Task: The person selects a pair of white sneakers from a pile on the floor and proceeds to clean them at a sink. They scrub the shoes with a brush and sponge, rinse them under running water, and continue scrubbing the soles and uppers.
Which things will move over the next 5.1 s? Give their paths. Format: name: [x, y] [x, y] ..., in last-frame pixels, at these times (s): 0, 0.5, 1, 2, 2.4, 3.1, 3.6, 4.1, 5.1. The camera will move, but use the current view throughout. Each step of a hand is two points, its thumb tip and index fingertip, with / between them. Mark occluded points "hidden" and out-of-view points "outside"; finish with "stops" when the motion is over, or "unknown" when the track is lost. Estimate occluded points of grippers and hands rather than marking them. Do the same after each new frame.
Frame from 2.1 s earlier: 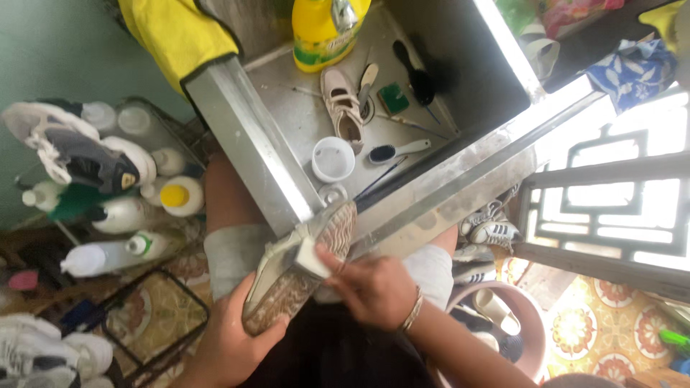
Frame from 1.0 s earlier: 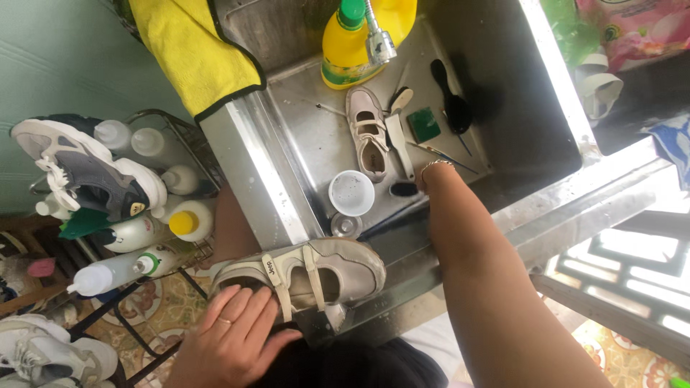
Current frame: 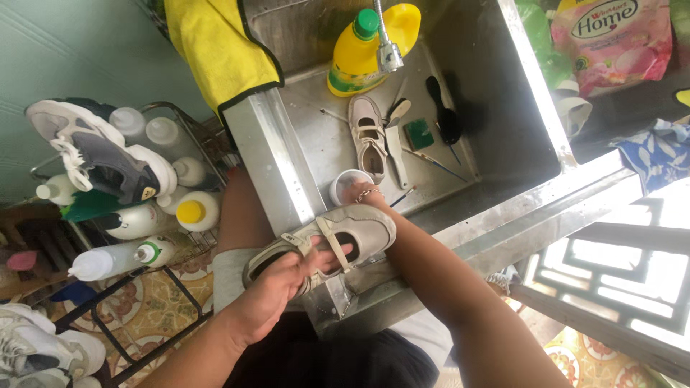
beige strapped shoe: [321, 246] [326, 281] [353, 296] [368, 274] [364, 278] [366, 273] [379, 279] [373, 278] [381, 283]
white oval scrub brush with dark bristles: [396, 190] [385, 216] [456, 284] [418, 359] [439, 339] [454, 326] [416, 356] [440, 345] [477, 333]
left hand: [309, 251]/[338, 247] [299, 281]/[334, 272] [285, 282]/[352, 277] [295, 259]/[375, 252] [300, 251]/[381, 249] [305, 252]/[380, 256] [306, 248]/[392, 263] [314, 257]/[389, 257] [326, 259]/[391, 266]
right hand: [357, 201]/[357, 197] [386, 224]/[381, 203] [406, 253]/[422, 220] [385, 312]/[395, 290] [389, 307]/[397, 286] [394, 304]/[404, 280] [389, 322]/[398, 300] [398, 306]/[405, 291] [422, 299]/[431, 288]

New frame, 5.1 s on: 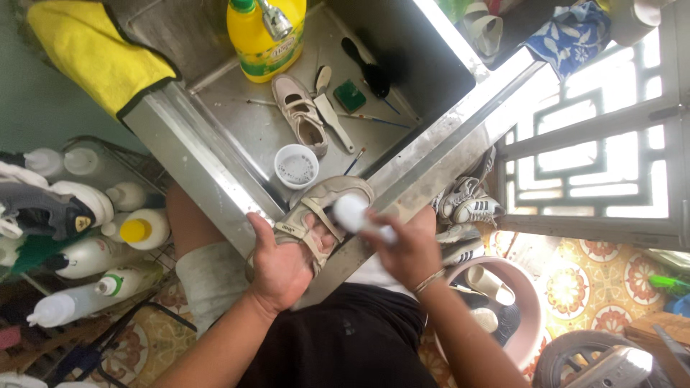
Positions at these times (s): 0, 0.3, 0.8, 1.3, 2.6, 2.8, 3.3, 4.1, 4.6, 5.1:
beige strapped shoe: [313, 224] [313, 225] [311, 230] [314, 238] [264, 206] [245, 203] [237, 200] [292, 217] [299, 217] [302, 203]
white oval scrub brush with dark bristles: [360, 218] [366, 220] [335, 230] [385, 198] [368, 148] [306, 168] [309, 185] [314, 225] [331, 226] [307, 250]
left hand: [247, 215]/[322, 207] [247, 215]/[323, 202] [283, 235]/[334, 213] [299, 251]/[335, 224] [183, 227]/[264, 190] [157, 216]/[241, 182] [150, 216]/[243, 181] [218, 213]/[314, 201] [219, 208]/[316, 191] [203, 209]/[296, 190]
right hand: [365, 232]/[371, 219] [369, 233]/[371, 221] [357, 238]/[363, 222] [375, 219]/[384, 206] [351, 175]/[358, 151] [318, 178]/[314, 167] [298, 182]/[298, 177] [321, 244]/[324, 226] [328, 244]/[334, 227] [330, 253]/[338, 233]

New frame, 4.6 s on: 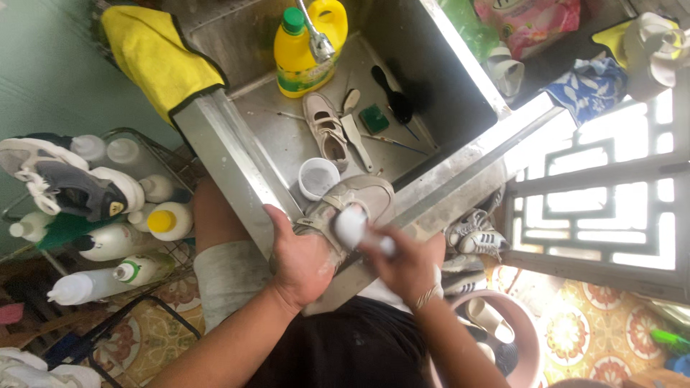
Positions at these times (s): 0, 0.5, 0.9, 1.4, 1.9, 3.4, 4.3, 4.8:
white oval scrub brush with dark bristles: [361, 231] [338, 251] [351, 243] [360, 217] [340, 246] [371, 188] [342, 267] [378, 242]
left hand: [265, 202]/[351, 197] [251, 201]/[331, 194] [257, 203]/[337, 195] [294, 192]/[340, 196] [282, 187]/[339, 196] [300, 188]/[344, 200] [337, 292]/[335, 240] [339, 287]/[341, 240]
right hand: [357, 248]/[363, 232] [359, 257]/[369, 238] [357, 255]/[365, 236] [356, 239]/[363, 223] [352, 252]/[357, 229] [374, 222]/[378, 208] [357, 272]/[363, 251] [367, 269]/[376, 250]

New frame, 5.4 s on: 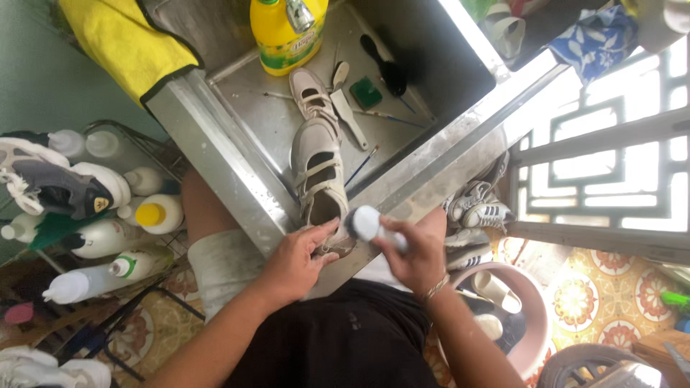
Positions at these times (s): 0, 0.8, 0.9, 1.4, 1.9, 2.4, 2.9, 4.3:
beige strapped shoe: [320, 183] [319, 185] [318, 187] [317, 188] [320, 210] [310, 188] [323, 231] [346, 241]
white oval scrub brush with dark bristles: [374, 227] [341, 263] [372, 225] [338, 264] [343, 148] [363, 148] [387, 148] [407, 208]
left hand: [331, 261]/[339, 222] [320, 265]/[336, 229] [320, 264]/[335, 233] [320, 262]/[329, 243] [323, 266]/[316, 261] [339, 236]/[328, 212] [351, 233]/[352, 210] [369, 261]/[375, 219]
right hand: [370, 254]/[370, 237] [360, 260]/[364, 240] [363, 253]/[369, 234] [357, 257]/[364, 239] [354, 175]/[348, 156] [324, 188]/[316, 175] [387, 180]/[382, 152] [395, 234]/[401, 222]

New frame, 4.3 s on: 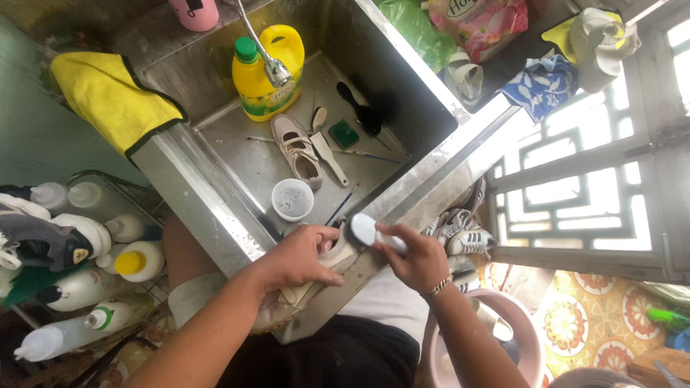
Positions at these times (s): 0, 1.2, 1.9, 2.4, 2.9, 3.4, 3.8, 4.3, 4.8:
beige strapped shoe: [318, 269] [305, 278] [301, 284] [307, 281] [283, 239] [274, 210] [282, 226] [273, 233] [235, 181]
white oval scrub brush with dark bristles: [374, 234] [373, 231] [356, 240] [374, 226] [383, 241] [343, 280] [365, 235] [322, 218] [333, 176]
left hand: [341, 288]/[346, 246] [330, 293]/[347, 240] [333, 292]/[346, 249] [333, 294]/[347, 251] [313, 270]/[328, 269] [331, 267]/[323, 263] [310, 290]/[309, 286] [254, 288]/[232, 254] [197, 194]/[244, 176]
right hand: [364, 260]/[369, 248] [359, 258]/[367, 246] [362, 252]/[368, 242] [369, 255]/[377, 242] [381, 260]/[387, 246] [359, 281]/[365, 264] [348, 250]/[353, 237] [310, 265]/[314, 222] [323, 208]/[332, 176]

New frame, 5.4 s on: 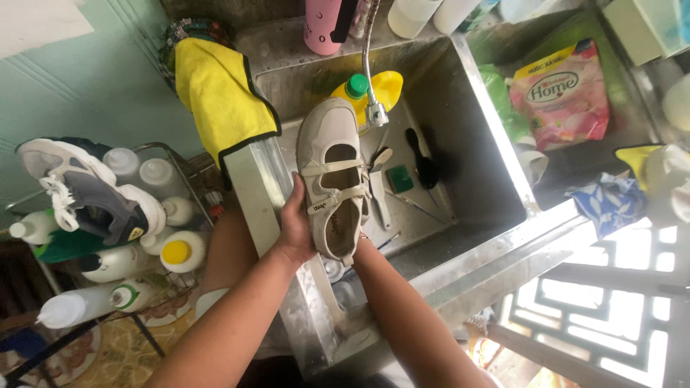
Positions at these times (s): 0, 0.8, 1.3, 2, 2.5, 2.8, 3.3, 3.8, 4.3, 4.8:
beige strapped shoe: [332, 181] [400, 215] [407, 223] [409, 234] [401, 222] [407, 231] [407, 237] [415, 247] [405, 242] [414, 246]
white oval scrub brush with dark bristles: [413, 240] [409, 232] [416, 249] [424, 255] [406, 282] [419, 262] [400, 295] [393, 306] [398, 315] [425, 270]
left hand: [292, 175]/[337, 174] [370, 200]/[405, 211] [374, 198]/[410, 213] [386, 208]/[411, 224] [383, 207]/[406, 221] [390, 212]/[406, 231] [389, 222]/[406, 238] [398, 235]/[404, 250] [384, 227]/[409, 240] [388, 225]/[412, 239]
right hand: [326, 233]/[323, 215] [414, 268]/[423, 257] [404, 277]/[410, 271] [413, 284]/[416, 277] [408, 295]/[412, 286] [415, 293]/[419, 290] [410, 307]/[411, 301] [396, 316]/[389, 306] [397, 311]/[397, 302] [413, 299]/[418, 293]

